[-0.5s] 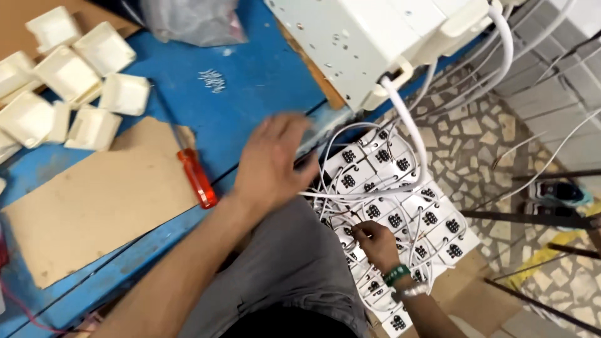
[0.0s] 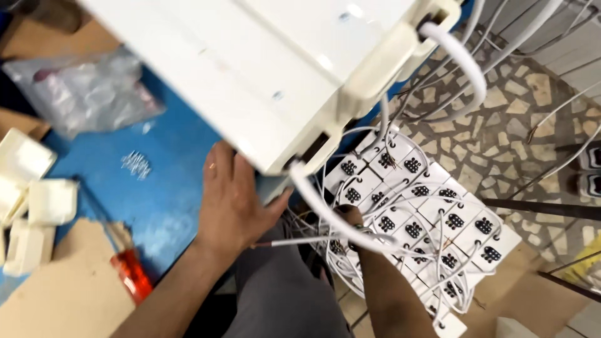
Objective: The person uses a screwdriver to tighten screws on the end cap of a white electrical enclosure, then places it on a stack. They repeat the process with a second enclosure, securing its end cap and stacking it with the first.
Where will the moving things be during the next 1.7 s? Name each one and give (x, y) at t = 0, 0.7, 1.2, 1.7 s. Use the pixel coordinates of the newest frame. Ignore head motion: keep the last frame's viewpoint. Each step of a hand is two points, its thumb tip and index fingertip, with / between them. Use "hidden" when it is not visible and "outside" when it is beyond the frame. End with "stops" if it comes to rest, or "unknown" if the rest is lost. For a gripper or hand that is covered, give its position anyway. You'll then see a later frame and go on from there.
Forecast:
right hand: (334, 209)/(337, 209) (301, 180)/(311, 184) (301, 160)/(303, 162) (325, 158)/(318, 166)

